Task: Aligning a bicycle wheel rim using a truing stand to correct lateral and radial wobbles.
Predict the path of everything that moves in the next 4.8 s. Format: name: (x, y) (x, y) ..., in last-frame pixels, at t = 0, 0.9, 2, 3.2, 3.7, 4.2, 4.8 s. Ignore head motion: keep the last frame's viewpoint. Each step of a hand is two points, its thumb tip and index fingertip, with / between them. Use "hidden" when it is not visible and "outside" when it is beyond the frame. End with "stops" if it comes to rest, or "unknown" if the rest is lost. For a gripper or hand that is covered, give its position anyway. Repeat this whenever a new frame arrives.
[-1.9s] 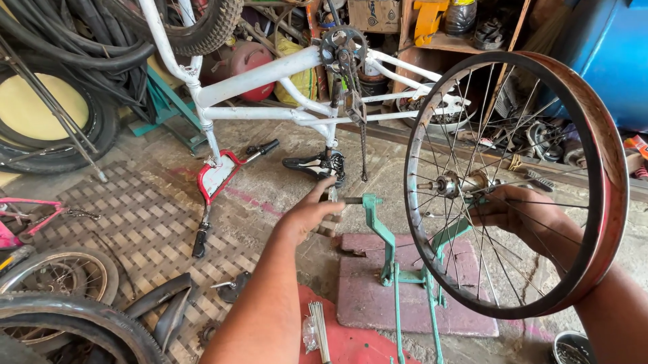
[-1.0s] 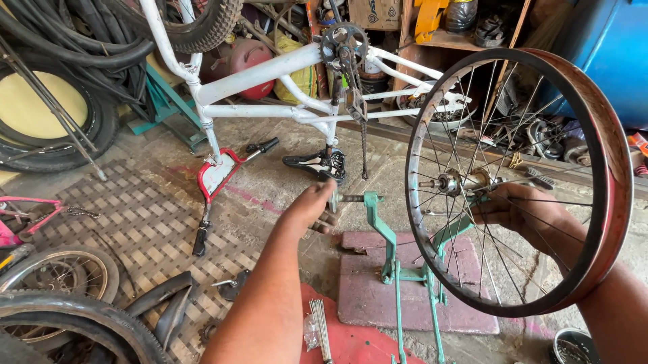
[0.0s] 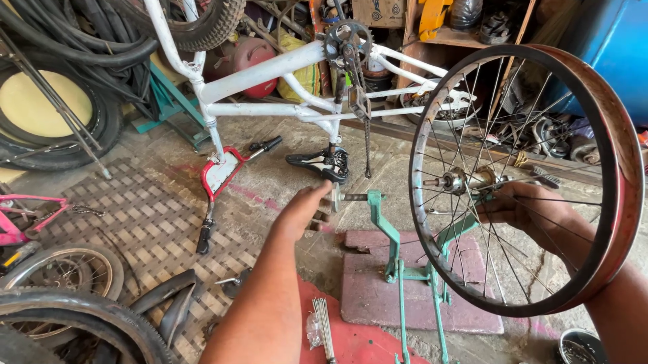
red spoked bicycle wheel rim: (522, 180) (520, 182) (521, 182) (522, 180) (524, 180) (521, 182) (503, 180)
left hand: (328, 184)/(332, 196) (326, 189)/(331, 189) (330, 201)/(325, 183) (317, 188)/(317, 186) (321, 199)/(314, 190) (324, 188)/(322, 189) (332, 172)/(322, 173)

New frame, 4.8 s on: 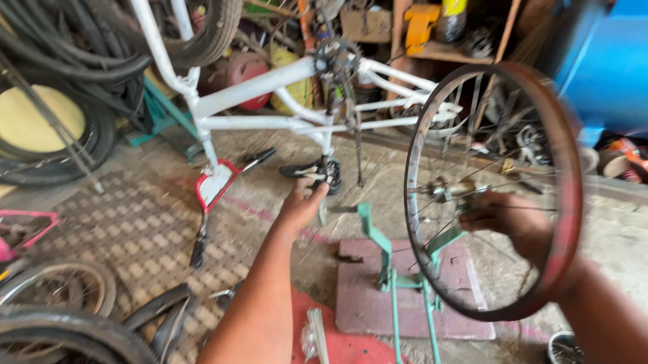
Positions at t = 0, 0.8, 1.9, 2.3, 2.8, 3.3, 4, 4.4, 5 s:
red spoked bicycle wheel rim: (490, 191) (426, 214) (419, 211) (399, 215) (396, 212) (388, 214) (383, 220) (392, 221) (388, 213)
truing stand screw with round metal knob: hidden (512, 207) (512, 207) (512, 207) (513, 210) (514, 214) (512, 233) (513, 239) (518, 231)
left hand: (326, 186)/(316, 187) (365, 212)/(367, 200) (386, 222)/(381, 191) (401, 213)/(385, 174) (393, 205)/(381, 199) (396, 203)/(400, 197) (394, 211)/(380, 173) (392, 210)/(384, 196) (400, 202)/(387, 182)
right hand: (487, 195)/(476, 203) (444, 223)/(439, 218) (427, 223)/(441, 213) (415, 221)/(425, 217) (474, 184)/(470, 186) (515, 215)/(506, 203) (520, 216)/(502, 232) (507, 218)/(495, 231) (526, 225)/(511, 218)

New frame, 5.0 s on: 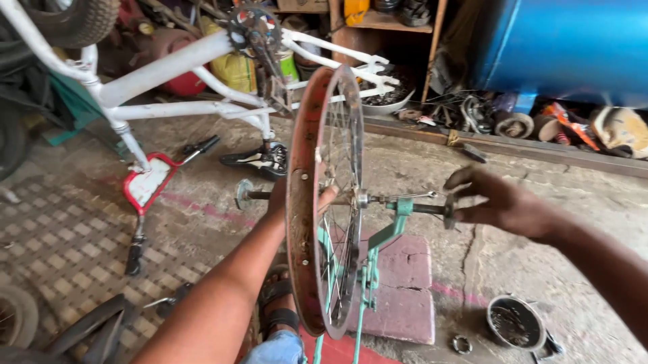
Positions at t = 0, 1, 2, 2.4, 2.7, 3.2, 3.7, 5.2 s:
left hand: (335, 188)/(322, 166) (327, 183)/(316, 166) (329, 186)/(316, 163) (330, 188)/(317, 175) (330, 186)/(317, 172) (329, 190)/(322, 180) stops
right hand: (460, 201)/(449, 193) (449, 198)/(440, 180) (457, 189)/(446, 193) (462, 203)/(453, 191) (458, 199)/(451, 192) (464, 192)/(456, 194) (467, 192)/(453, 190) (454, 201)/(439, 189)

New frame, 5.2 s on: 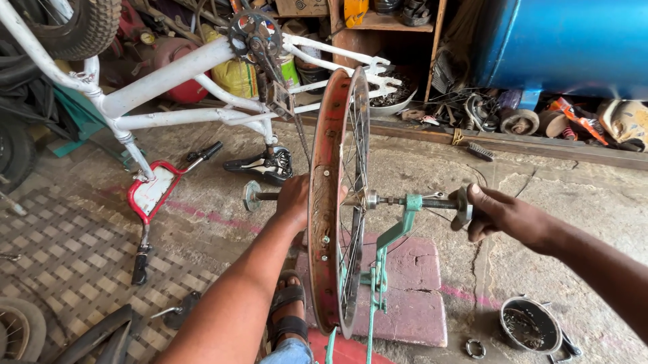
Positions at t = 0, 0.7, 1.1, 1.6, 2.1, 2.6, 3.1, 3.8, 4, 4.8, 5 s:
red spoked bicycle wheel rim: (339, 201) (344, 207) (352, 212) stops
truing stand screw with round metal knob: (251, 196) (251, 196) (263, 199) (258, 204) (257, 203) (245, 212) (244, 212) (248, 211) (245, 211) (248, 211) (251, 210)
truing stand screw with round metal knob: (464, 205) hidden hidden hidden hidden (463, 188) (468, 188) stops
left hand: (344, 190)/(337, 180) (328, 195)/(326, 169) (263, 169)/(270, 193) (259, 185)/(265, 201) (269, 199)/(271, 185) (243, 193)/(248, 218) (251, 208)/(260, 211) (250, 196)/(255, 208) (247, 205)/(250, 194) (255, 207)/(256, 191) (250, 195)/(261, 210)
right hand: (468, 202)/(451, 189) (435, 213)/(437, 180) (421, 211)/(431, 204) (414, 209)/(426, 196) (416, 203)/(430, 196) (460, 164)/(456, 162) (466, 182)/(460, 187) (466, 175)/(464, 194) (467, 183)/(457, 171) (470, 175)/(464, 178) (474, 176)/(471, 183)

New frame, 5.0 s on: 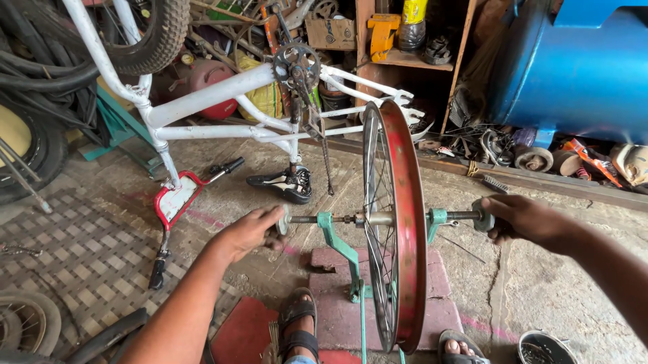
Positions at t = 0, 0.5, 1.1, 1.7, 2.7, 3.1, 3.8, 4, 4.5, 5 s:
truing stand screw with round metal knob: (282, 219) (284, 222) (281, 220) (281, 220) (288, 221) (289, 221) (301, 224) (285, 226) stops
truing stand screw with round metal knob: (483, 214) (484, 216) (482, 215) (483, 214) (486, 217) (472, 217) (502, 225) (476, 217) (466, 217) (471, 217)
left hand: (281, 206)/(288, 222) (288, 216)/(291, 210) (283, 213)/(290, 207) (277, 201)/(280, 223) (293, 204)/(291, 204) (297, 199)/(296, 202) (314, 203)/(308, 203) (305, 187)/(308, 204) (301, 185)/(302, 207) (310, 193)/(304, 200)
right hand: (489, 202)/(485, 210) (483, 209)/(474, 202) (484, 211)/(476, 208) (490, 197)/(478, 210) (461, 183)/(466, 207) (448, 198)/(455, 203) (458, 189)/(471, 212) (455, 211)/(460, 203) (451, 207)/(454, 206) (451, 202)/(462, 207)

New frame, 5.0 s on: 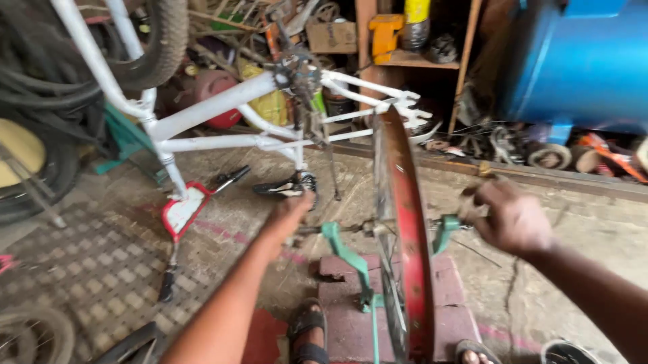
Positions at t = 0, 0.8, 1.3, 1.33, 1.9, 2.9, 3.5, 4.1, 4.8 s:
truing stand screw with round metal knob: (481, 219) (493, 225) (494, 227) (494, 226) (483, 216) (495, 215) stops
left hand: (315, 198)/(309, 205) (316, 212)/(304, 213) (314, 212)/(303, 219) (313, 211)/(302, 217) (313, 207)/(298, 210) (353, 241)/(353, 215) (354, 255)/(350, 242) (388, 335)/(377, 308) (411, 329)/(397, 308)
right hand: (459, 204)/(471, 209) (467, 191)/(470, 204) (465, 195)/(462, 198) (466, 193)/(464, 200) (463, 175)/(461, 194) (414, 244)/(414, 210) (505, 307)/(491, 283) outside/(553, 337) (521, 356)/(513, 311)

